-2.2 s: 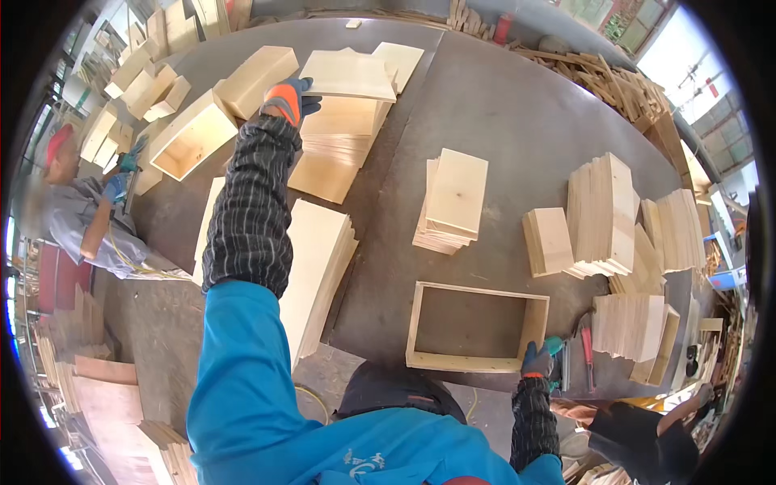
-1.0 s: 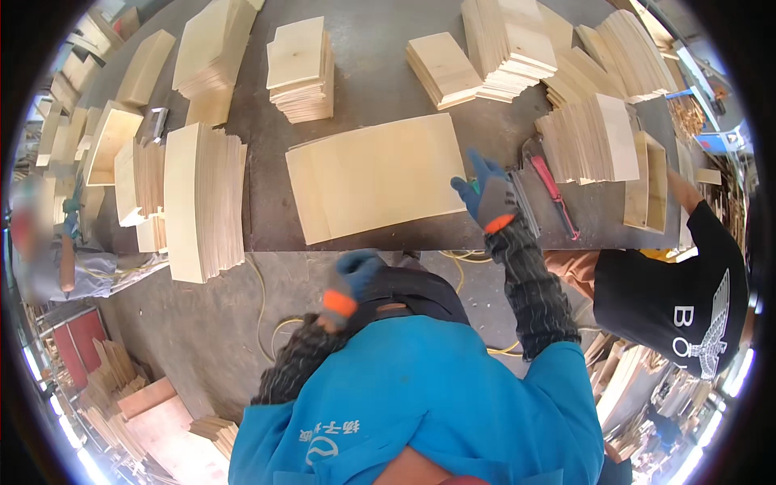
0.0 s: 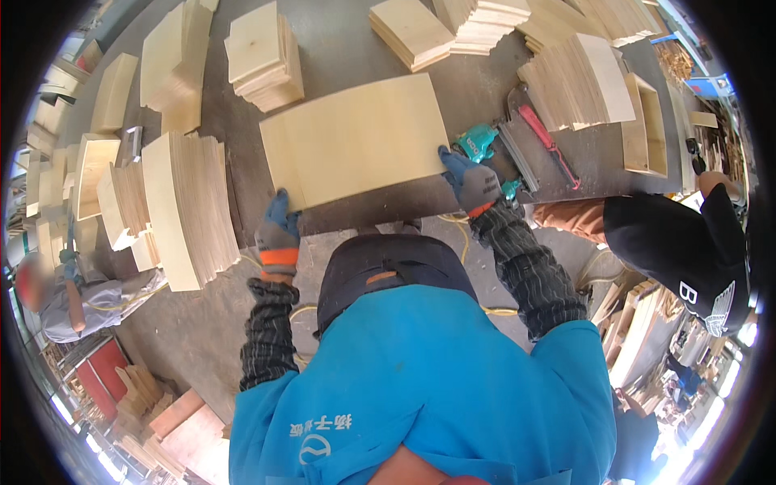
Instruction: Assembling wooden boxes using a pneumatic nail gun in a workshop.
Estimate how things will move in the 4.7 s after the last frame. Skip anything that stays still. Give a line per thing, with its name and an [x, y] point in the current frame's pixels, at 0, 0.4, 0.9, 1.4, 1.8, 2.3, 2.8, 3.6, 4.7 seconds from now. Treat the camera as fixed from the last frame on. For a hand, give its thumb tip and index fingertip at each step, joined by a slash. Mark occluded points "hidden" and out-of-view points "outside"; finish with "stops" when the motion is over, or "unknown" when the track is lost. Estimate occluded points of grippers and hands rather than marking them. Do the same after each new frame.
thin plywood panel: [355, 139] [356, 138] [356, 134] [362, 131] [355, 134] [354, 134] [356, 136] [340, 140] [334, 140]
teal pneumatic nail gun: [492, 155] [492, 155] [492, 155] [491, 149] [510, 175] [479, 192] [479, 191] [419, 235] [270, 234]
left hand: [295, 212]/[287, 190] [292, 203]/[286, 185] [390, 190]/[389, 158] [408, 181]/[409, 163] [405, 181]/[407, 163] [407, 180]/[411, 164] [408, 180]/[412, 162] [309, 207]/[297, 181] [297, 204]/[291, 188]
right hand: [455, 173]/[447, 148] [458, 166]/[446, 147] [458, 175]/[446, 149] [484, 175]/[510, 144] [514, 202]/[512, 198] [489, 228]/[482, 211] [487, 225]/[480, 205] [449, 262]/[448, 256] [322, 253]/[326, 234]

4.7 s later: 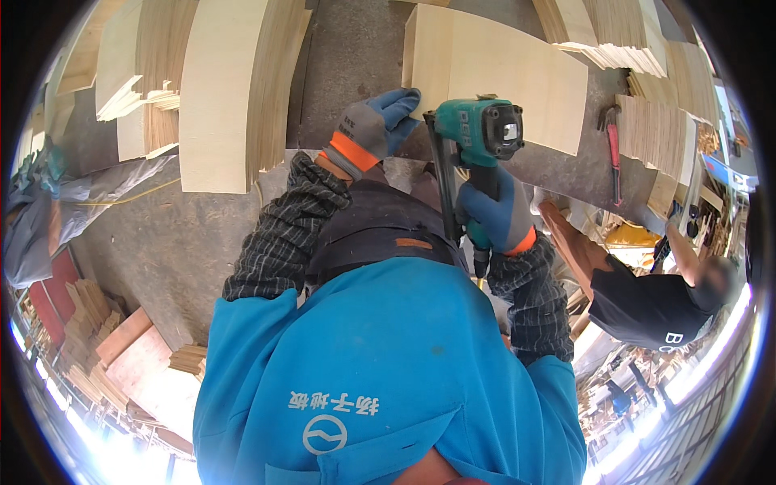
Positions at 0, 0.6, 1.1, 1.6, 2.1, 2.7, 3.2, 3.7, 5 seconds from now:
thin plywood panel: [501, 73] [500, 74] [501, 78] [503, 79] [505, 80] [505, 80] [504, 80] [503, 81] [536, 123]
teal pneumatic nail gun: [473, 152] [495, 159] [528, 167] [550, 175] [569, 179] [582, 187] [591, 187] [594, 187] [554, 208]
left hand: [415, 118]/[419, 97] [414, 119]/[417, 97] [410, 118]/[413, 97] [405, 118]/[408, 96] [403, 117]/[406, 97] [400, 115]/[403, 94] [395, 114]/[399, 94] [395, 114]/[397, 94] [471, 101]/[457, 75]
right hand: [466, 191]/[460, 168] [489, 196]/[481, 170] [520, 201]/[510, 171] [540, 205]/[530, 176] [561, 209]/[551, 180] [573, 213]/[565, 187] [584, 213]/[570, 189] [588, 213]/[573, 187] [548, 221]/[545, 210]

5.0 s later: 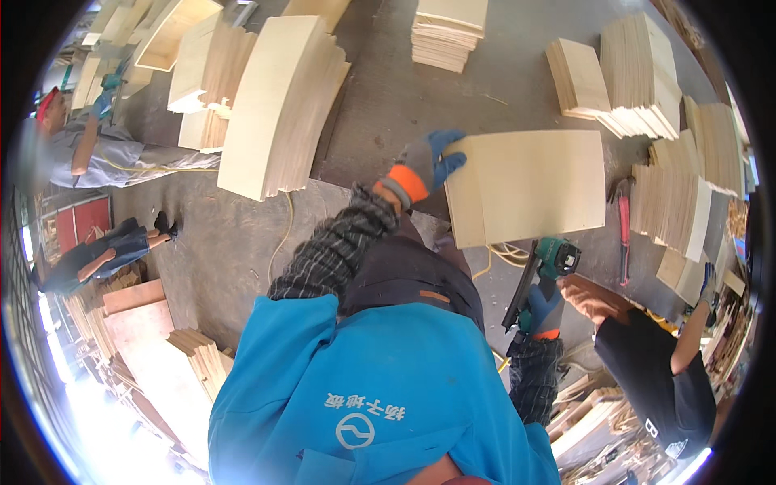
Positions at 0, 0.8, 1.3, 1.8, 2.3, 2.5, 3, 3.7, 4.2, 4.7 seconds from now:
thin plywood panel: [527, 186] [504, 139] [521, 149] [519, 139] [510, 155] [509, 158] [510, 154] [512, 154] [516, 146] [517, 145]
teal pneumatic nail gun: [543, 274] [565, 212] [587, 197] [580, 205] [580, 205] [580, 205] [582, 195] [545, 285] [488, 249] [489, 249]
left hand: [464, 159]/[458, 135] [445, 206]/[445, 171] [467, 201]/[478, 159] [441, 195]/[469, 153] [446, 190]/[473, 155] [447, 189]/[474, 156] [448, 192]/[474, 160] [452, 195]/[479, 165] stops
right hand: [534, 287]/[536, 276] [557, 223]/[554, 206] [582, 200]/[595, 185] [482, 225]/[524, 195] [480, 209]/[522, 186] [481, 208]/[523, 185] [564, 218]/[597, 207] [521, 311]/[516, 312] [465, 275]/[472, 251] [466, 276]/[471, 252]

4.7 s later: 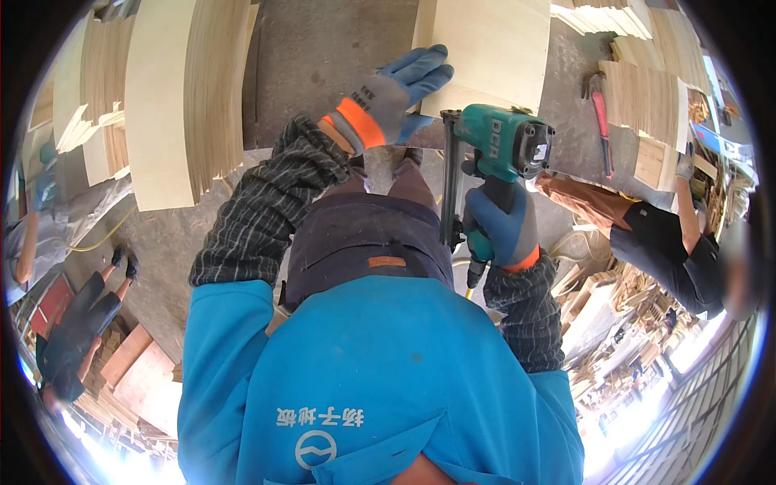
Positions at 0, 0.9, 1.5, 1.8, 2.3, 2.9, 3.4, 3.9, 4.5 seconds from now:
thin plywood panel: [490, 42] [488, 48] [487, 51] [484, 54] [483, 44] [468, 64] [495, 81] [538, 80] [536, 79]
rectangular wooden box frame: [481, 48] [481, 52] [482, 55] [482, 57] hidden hidden hidden [531, 82] [527, 82]
teal pneumatic nail gun: [493, 160] [528, 178] [536, 182] [548, 189] [572, 199] [520, 195] [587, 138] [574, 186] [516, 168]
left hand: [427, 113]/[455, 70] [427, 111]/[451, 72] [422, 113]/[448, 71] [420, 115]/[448, 73] [425, 123]/[447, 78] [384, 7]/outside [397, 121]/[393, 85] [455, 125]/[458, 96] [457, 126]/[464, 99]
right hand: [476, 197]/[469, 168] [508, 206]/[503, 178] [519, 207]/[515, 182] [531, 211]/[528, 182] [552, 216]/[549, 192] [509, 210]/[508, 201] [572, 159]/[572, 159] [554, 212]/[552, 212] [499, 201]/[495, 197]

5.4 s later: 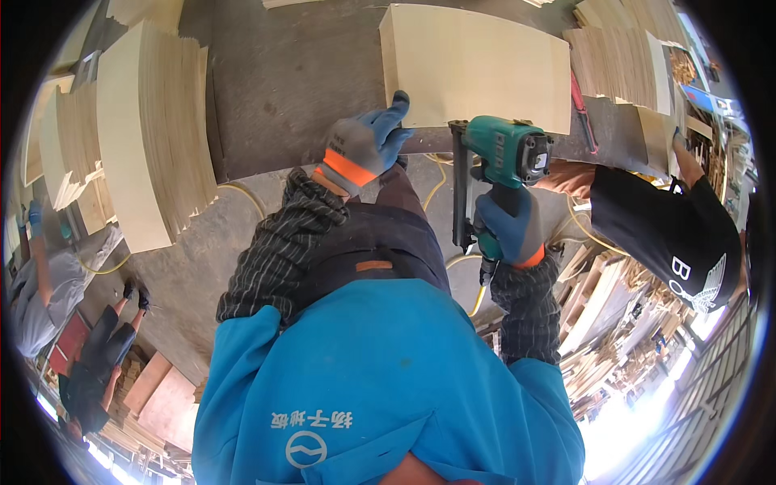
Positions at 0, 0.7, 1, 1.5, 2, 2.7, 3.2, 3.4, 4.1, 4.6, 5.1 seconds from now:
thin plywood panel: [483, 67] [485, 70] [483, 71] [481, 72] [478, 72] [479, 72] [478, 77] [426, 86] [426, 20] stops
rectangular wooden box frame: [475, 72] [481, 73] hidden hidden hidden hidden hidden hidden [419, 25] stops
teal pneumatic nail gun: [497, 167] [529, 172] [541, 171] [566, 173] [583, 179] [596, 180] [518, 164] [484, 161] [537, 150] [472, 143] [476, 140]
left hand: [410, 131]/[408, 104] [408, 131]/[404, 101] [403, 132]/[401, 99] [399, 131]/[397, 100] [394, 132]/[393, 99] [384, 129]/[386, 97] [389, 31]/[379, 17] [330, 121]/[314, 100] [405, 113]/[392, 72] [410, 116]/[403, 74] [407, 115]/[401, 74]
right hand: [484, 201]/[476, 175] [514, 199]/[507, 174] [527, 196]/[522, 171] [550, 196]/[545, 171] [568, 198]/[563, 175] [577, 196]/[572, 178] [504, 183]/[505, 174] [472, 187]/[477, 170] [516, 174]/[515, 164] [462, 179]/[457, 162] [469, 178]/[463, 157]

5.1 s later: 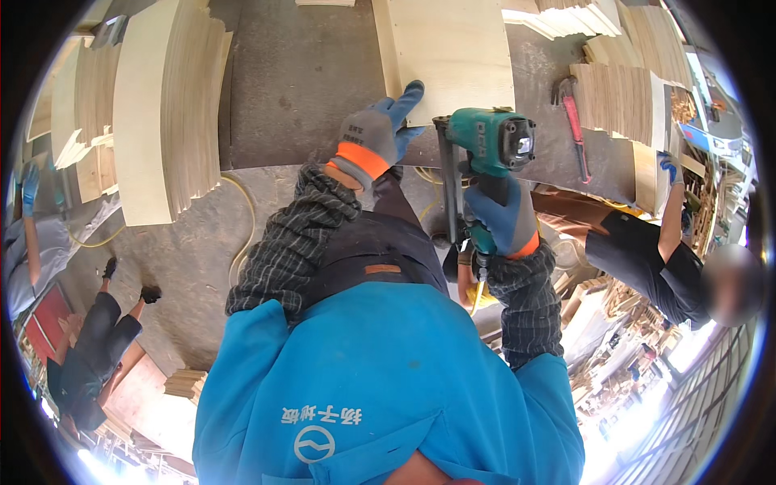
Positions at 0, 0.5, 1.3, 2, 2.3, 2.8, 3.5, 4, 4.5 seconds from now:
thin plywood panel: [451, 46] [450, 46] [449, 48] [448, 49] [451, 51] [449, 41] [434, 54] [278, 162] [243, 439]
rectangular wooden box frame: [444, 51] [444, 51] [444, 52] [444, 53] [448, 54] [444, 57] [439, 60] [274, 159] [234, 440]
teal pneumatic nail gun: [484, 159] [503, 159] [521, 160] [541, 162] [543, 160] [570, 129] [521, 81] hidden hidden
left hand: [419, 129]/[419, 89] [415, 128]/[415, 90] [415, 129]/[415, 90] [414, 129]/[412, 90] [419, 125]/[417, 87] [417, 129]/[412, 92] [428, 92]/[390, 81] [321, 291]/[272, 250] [296, 440]/[274, 427]
right hand: [472, 193]/[467, 174] [491, 190]/[484, 173] [509, 190]/[500, 169] [530, 188]/[522, 165] [532, 183]/[525, 162] [558, 148]/[563, 137] [497, 84]/[496, 81] [362, 163]/[358, 136] [223, 419]/[216, 405]

